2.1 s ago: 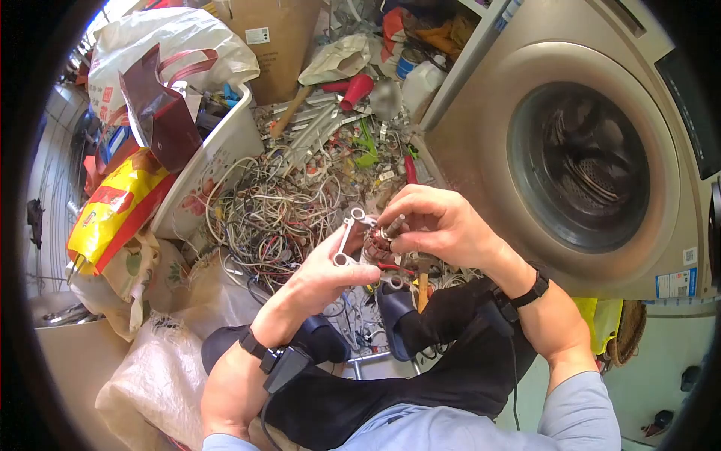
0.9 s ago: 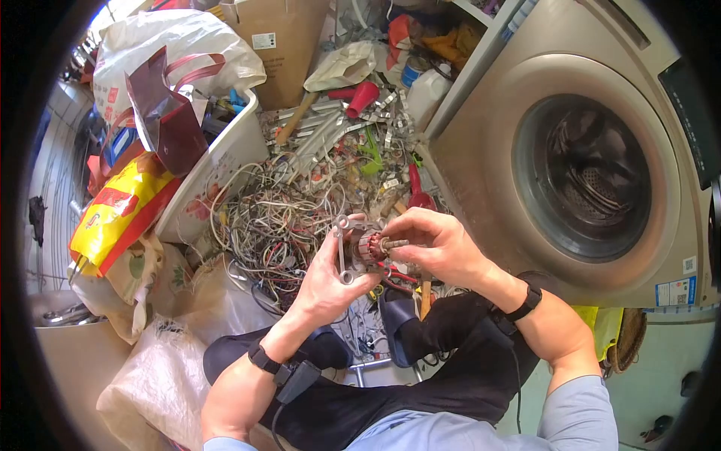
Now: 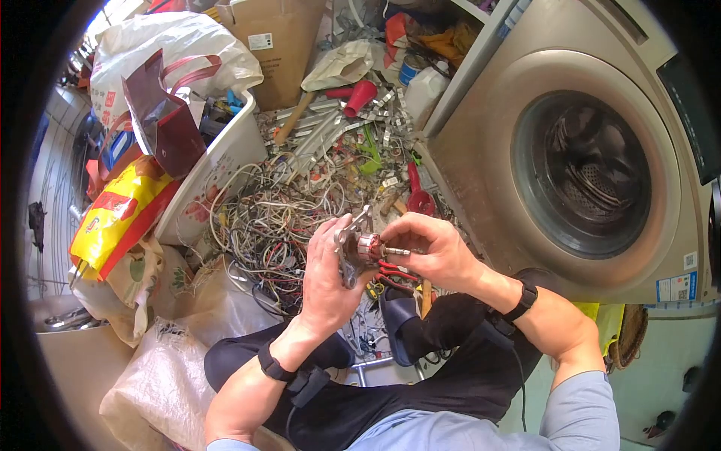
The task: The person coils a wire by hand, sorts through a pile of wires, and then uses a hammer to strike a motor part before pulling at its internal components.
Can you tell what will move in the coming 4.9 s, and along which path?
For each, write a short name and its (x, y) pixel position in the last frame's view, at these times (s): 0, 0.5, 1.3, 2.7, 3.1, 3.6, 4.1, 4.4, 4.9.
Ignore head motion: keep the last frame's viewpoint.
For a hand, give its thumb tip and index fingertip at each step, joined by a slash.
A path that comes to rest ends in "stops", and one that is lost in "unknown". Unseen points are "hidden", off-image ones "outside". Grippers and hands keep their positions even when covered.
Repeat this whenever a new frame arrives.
motor rotor with metal bracket: (363, 248) (367, 250) (345, 238) (356, 272) (375, 260) (380, 222) (376, 227) (376, 223) (373, 215)
claw hammer with wooden handle: (426, 295) (426, 295) (426, 295) (433, 280) (430, 261) (424, 245) (434, 210) (456, 226) (419, 259)
red hair dryer half shell: (419, 193) (419, 193) (419, 193) (419, 193) (419, 193) (419, 193) (419, 193) (435, 194) (418, 199)
left hand: (372, 272)/(349, 219) (369, 272)/(355, 225) (317, 229)/(340, 219) (347, 255)/(358, 264) (371, 246)/(378, 254) (388, 218)/(376, 224) (383, 225)/(367, 229) (384, 220)/(365, 226) (385, 217)/(368, 218)
right hand: (389, 258)/(383, 238) (390, 253)/(390, 244) (442, 291)/(445, 290) (431, 292)/(433, 292) (426, 269)/(429, 262) (426, 259)/(428, 254) (435, 228)/(441, 225) (451, 234)/(456, 232) (424, 269)/(426, 262)

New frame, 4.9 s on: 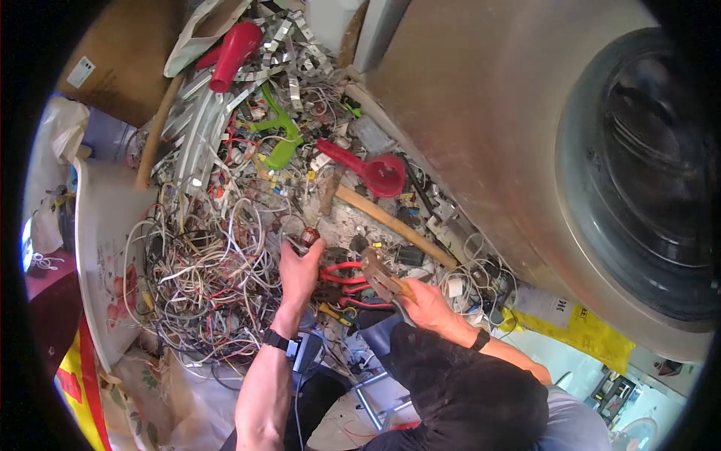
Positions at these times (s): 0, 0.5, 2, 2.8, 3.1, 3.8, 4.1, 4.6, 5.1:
motor rotor with metal bracket: (305, 239) (316, 225) (320, 222) (320, 222) (321, 222) (321, 227) (297, 217) (317, 218) (316, 218)
claw hammer with wooden handle: (391, 285) (380, 282) (364, 216) (360, 209) (357, 210) (371, 222) (375, 236) (372, 234) (347, 217)
left hand: (322, 242)/(301, 241) (333, 230)/(308, 224) (320, 239)/(302, 228) (311, 238)/(302, 228) (311, 239)/(302, 230) (323, 246)/(321, 244) (301, 236)/(293, 233) (310, 239)/(303, 231) (307, 242)/(302, 233)
right hand: (401, 298)/(403, 284) (395, 299)/(396, 284) (371, 247)/(376, 229) (366, 237)/(374, 228) (363, 234)/(370, 222) (371, 247)/(380, 239) (374, 257)/(384, 251) (370, 253)/(379, 245) (359, 243)/(365, 233)

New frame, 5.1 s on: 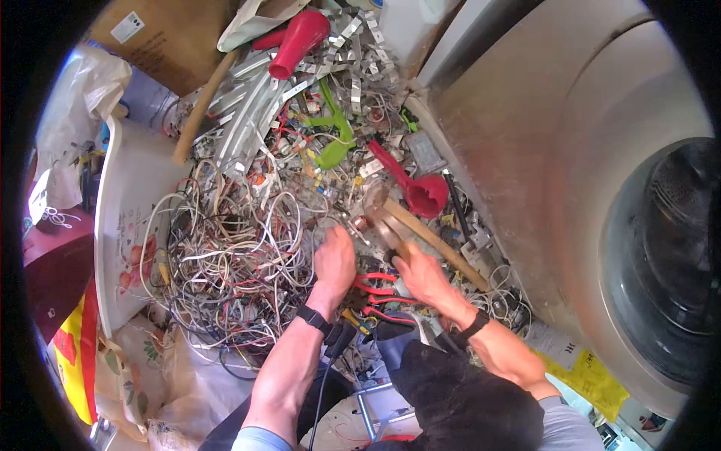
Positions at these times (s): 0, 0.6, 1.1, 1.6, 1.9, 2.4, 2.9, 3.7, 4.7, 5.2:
motor rotor with metal bracket: (357, 225) (361, 228) (351, 236) (299, 350) outside outside outside outside outside outside
claw hammer with wooden handle: (390, 230) (413, 217) (429, 253) (421, 311) hidden hidden hidden hidden hidden hidden
left hand: (344, 247)/(341, 238) (346, 249)/(344, 242) (340, 253)/(337, 246) (318, 374)/(315, 353) outside outside outside outside outside outside
right hand: (399, 259)/(406, 250) (407, 251)/(415, 241) (420, 282)/(424, 266) (441, 320)/(449, 312) unknown

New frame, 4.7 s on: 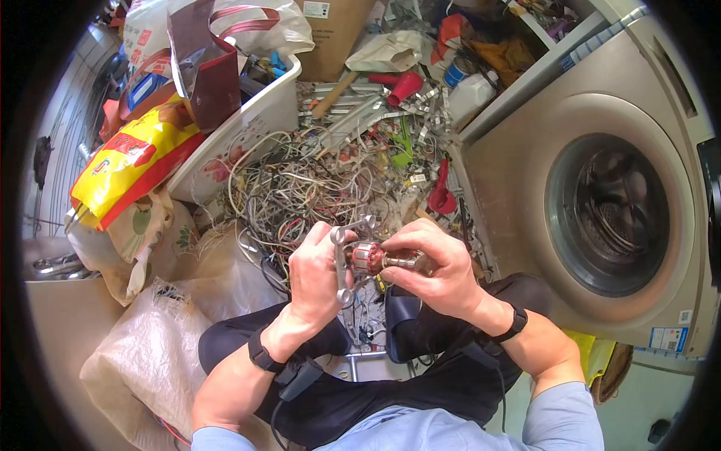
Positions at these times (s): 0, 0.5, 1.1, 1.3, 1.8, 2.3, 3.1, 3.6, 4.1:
motor rotor with metal bracket: (362, 259) (366, 256) (377, 242) (377, 244) (371, 244) (372, 252) (378, 252) (380, 263) (377, 270)
left hand: (344, 261)/(352, 238) (352, 257)/(354, 236) (347, 252)/(351, 225) (347, 258)/(354, 226) (338, 253)/(348, 212) (364, 253)/(360, 227) (364, 247)/(360, 224) (391, 283)/(382, 260) (396, 304)/(393, 279)
right hand: (388, 274)/(390, 248) (391, 271)/(394, 246) (401, 255)/(398, 234) (398, 255)/(396, 235) (398, 255)/(397, 234) (399, 265)/(401, 238) (403, 272)/(404, 245) (404, 259)/(397, 241) (401, 255)/(397, 252)

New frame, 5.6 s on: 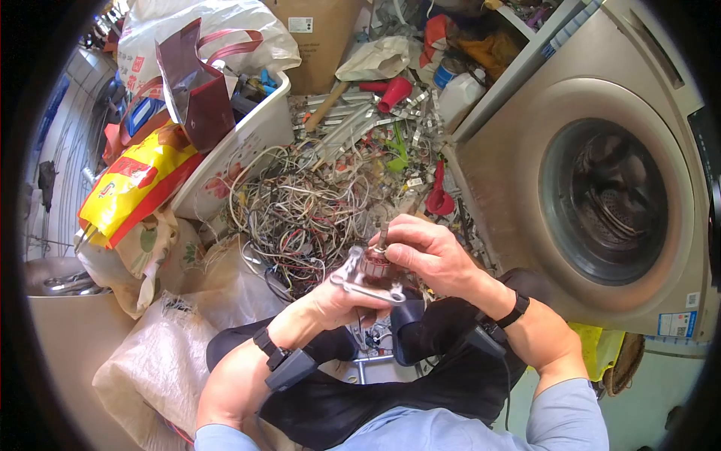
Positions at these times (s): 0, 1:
left hand: (393, 299)/(403, 283) (369, 295)/(394, 294)

